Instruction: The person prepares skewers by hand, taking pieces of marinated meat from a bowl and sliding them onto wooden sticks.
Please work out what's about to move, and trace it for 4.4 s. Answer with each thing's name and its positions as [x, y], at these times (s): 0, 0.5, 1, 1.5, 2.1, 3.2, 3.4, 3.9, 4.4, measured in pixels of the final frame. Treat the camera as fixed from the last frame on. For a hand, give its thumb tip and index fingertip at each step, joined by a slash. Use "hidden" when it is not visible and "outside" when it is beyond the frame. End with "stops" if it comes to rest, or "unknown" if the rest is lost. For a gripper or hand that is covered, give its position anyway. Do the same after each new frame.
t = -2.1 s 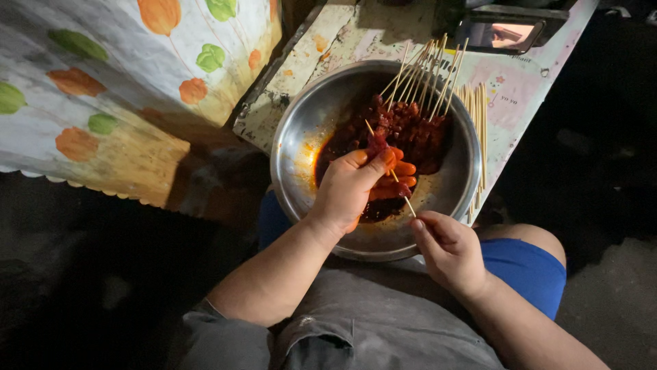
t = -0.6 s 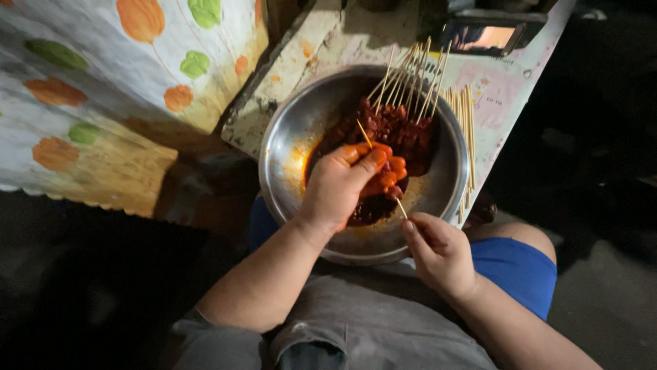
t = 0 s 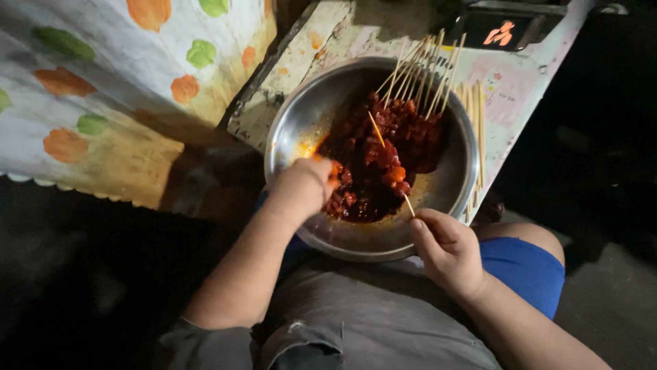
wooden skewer: [392, 164] [384, 168] [383, 174] [383, 173] [382, 173] [387, 168] [391, 165] [372, 185] [372, 191]
piece of marinated meat: [387, 156] [378, 159] [376, 164] [377, 163] [376, 163] [381, 157] [386, 155] [367, 180] [368, 186]
piece of marinated meat: hidden hidden hidden hidden [338, 168] [334, 156] [346, 148] [330, 139] [342, 150]
left hand: [334, 181]/[325, 176] [342, 195]/[343, 191] [340, 184]/[346, 175] [338, 187]/[351, 167] [339, 179]/[341, 162] [345, 158]/[338, 148] [334, 142]/[341, 140] [322, 124]/[329, 122] [334, 132]/[337, 131]
right hand: [415, 224]/[409, 219] [411, 226]/[405, 222] [410, 227]/[404, 221] [411, 226]/[404, 221] [410, 226]/[403, 220] [414, 223]/[406, 217] [418, 223]/[411, 218] [407, 239]/[402, 231] [406, 241]/[402, 234]

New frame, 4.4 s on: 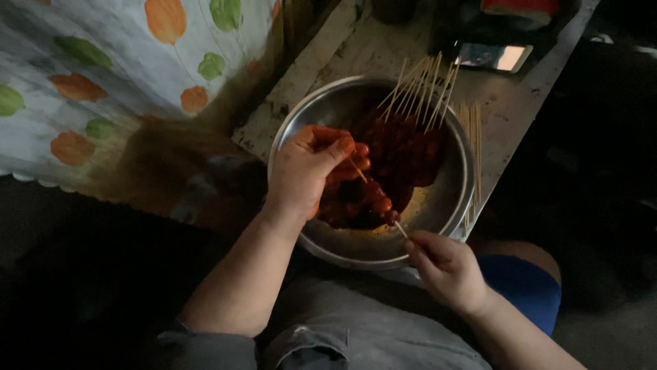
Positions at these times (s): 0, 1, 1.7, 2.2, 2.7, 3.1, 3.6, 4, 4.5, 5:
wooden skewer: [377, 197] [384, 195] [382, 195] [383, 194] [386, 191] [384, 190] [386, 184] [383, 182] [383, 183] [425, 144]
piece of marinated meat: [373, 192] [380, 191] [379, 192] [380, 190] [381, 176] [377, 173] [378, 167] [373, 166] [373, 165] [410, 127]
piece of marinated meat: [351, 156] [368, 166] [365, 163] [368, 165] [364, 154] [363, 150] [367, 146] [361, 144] [361, 145] [393, 109]
left hand: [344, 138]/[347, 137] [359, 155]/[367, 154] [356, 153]/[375, 156] [361, 157]/[379, 157] [378, 174]/[392, 177] [373, 168]/[386, 168] [396, 198]/[403, 197] [388, 187]/[397, 188] [383, 179]/[397, 185] [362, 181]/[350, 159]
right hand: [409, 248]/[405, 242] [409, 247]/[403, 243] [406, 249]/[402, 246] [410, 246]/[406, 239] [413, 242]/[409, 236] [411, 243]/[406, 236] [413, 240]/[405, 235] [413, 238]/[402, 234] [412, 238]/[404, 233] [464, 191]/[460, 184]

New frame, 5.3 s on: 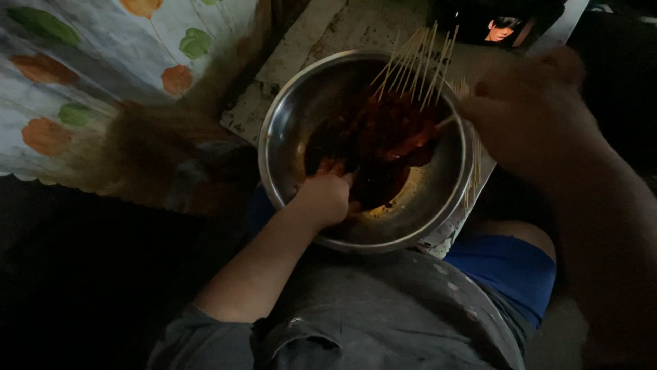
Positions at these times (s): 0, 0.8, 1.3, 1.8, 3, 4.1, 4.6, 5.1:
wooden skewer: [426, 134] [416, 110] hidden hidden hidden hidden hidden hidden
wooden skewer: hidden hidden hidden hidden [383, 143] [384, 143] [385, 146] [389, 163]
left hand: [348, 200]/[347, 183] [352, 208]/[357, 173] [354, 210]/[355, 179] [354, 209]/[356, 175] [321, 163]/[318, 163] [320, 176]/[330, 174] [339, 190]/[337, 182] [329, 139]/[343, 144]
right hand: [483, 123]/[472, 124] [396, 168]/[395, 152] [477, 136]/[487, 136] [472, 144]/[474, 154] [405, 195]/[397, 184] [401, 201]/[395, 190] [403, 199]/[396, 190] [413, 218]/[407, 206]

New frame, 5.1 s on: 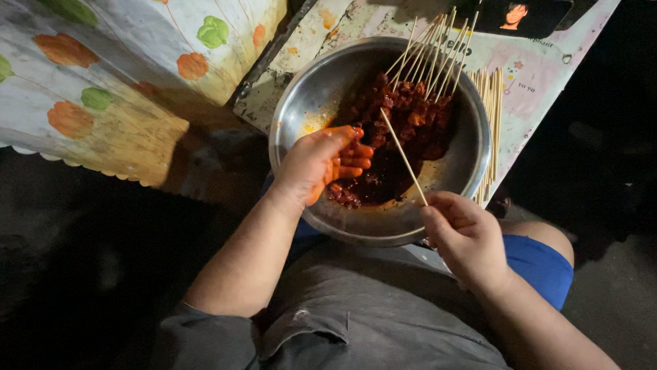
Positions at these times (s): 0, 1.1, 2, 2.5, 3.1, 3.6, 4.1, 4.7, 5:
wooden skewer: [404, 158] [388, 171] [388, 176] [387, 176] [389, 180] [387, 169] [386, 170] [383, 167] [386, 162]
piece of marinated meat: [355, 134] [358, 130] [360, 139] [365, 144] [371, 157] [381, 156] [379, 159] [377, 157] [379, 150]
left hand: [344, 133]/[358, 138] [342, 122]/[358, 117] [347, 128]/[365, 125] [354, 130]/[365, 128] [370, 150]/[378, 149] [382, 157]/[388, 146] [379, 156]/[387, 145] [379, 154]/[386, 146] [357, 139]/[355, 120]
right hand: [427, 215]/[421, 202] [412, 221]/[409, 215] [415, 225]/[411, 216] [413, 224]/[412, 215] [412, 227]/[412, 219] [413, 216]/[410, 213] [413, 213]/[409, 210] [412, 215]/[407, 207] [413, 206]/[407, 204]

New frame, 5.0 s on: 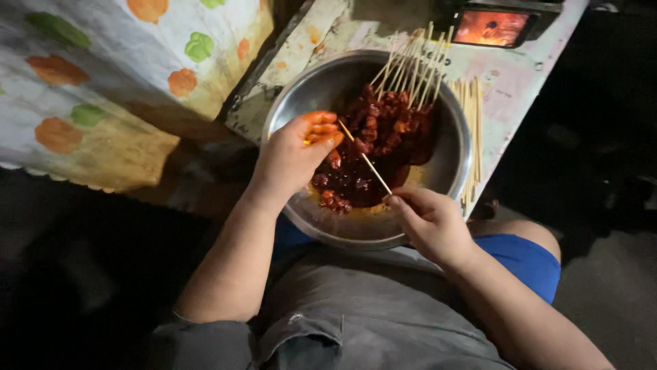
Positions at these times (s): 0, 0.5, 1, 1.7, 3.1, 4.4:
wooden skewer: [365, 158] [362, 161] [372, 151] [378, 160] [368, 177] [378, 175]
piece of marinated meat: [358, 147] [354, 148] [366, 139] [371, 148] [361, 167] [380, 178]
piece of marinated meat: [334, 160] [334, 160] [330, 158] [334, 130] [341, 152] [366, 163]
left hand: [335, 137]/[333, 119] [312, 179]/[312, 179] [322, 168]/[322, 166] [316, 120]/[335, 117] [336, 143]/[346, 138] [382, 169]/[389, 164]
right hand: [394, 200]/[388, 199] [388, 201]/[384, 197] [397, 198]/[388, 197] [401, 205]/[397, 204] [392, 219]/[389, 213] [394, 210]/[393, 205]

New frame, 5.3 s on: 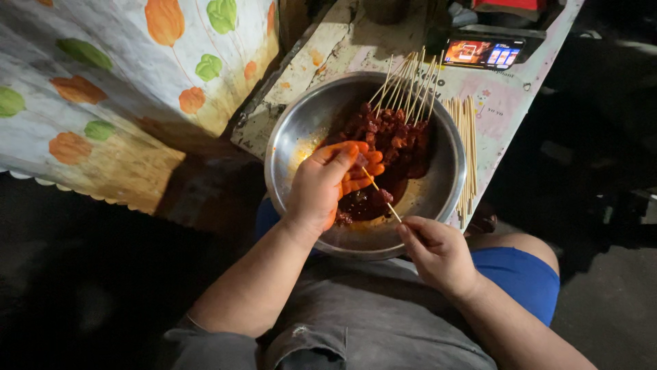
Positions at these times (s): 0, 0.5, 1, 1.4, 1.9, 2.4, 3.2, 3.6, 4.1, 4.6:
wooden skewer: [381, 192] [380, 178] [387, 175] [384, 178] [387, 176] [369, 189] [372, 190] [377, 189] stops
piece of marinated meat: [360, 160] [377, 176] [383, 171] [381, 174] [383, 171] [366, 187] [368, 187] [372, 183] stops
piece of marinated meat: [320, 167] [320, 167] [320, 167] [319, 154] [318, 137] [337, 141] [348, 153] [356, 156] [360, 157] [360, 163]
left hand: [348, 146]/[365, 146] [378, 170]/[389, 166] [322, 145]/[318, 133] [313, 173]/[312, 173] [319, 135]/[331, 132] [327, 128]/[341, 124] [344, 143]/[359, 138] [337, 141]/[356, 131] [349, 147]/[368, 148] [352, 153]/[371, 150]

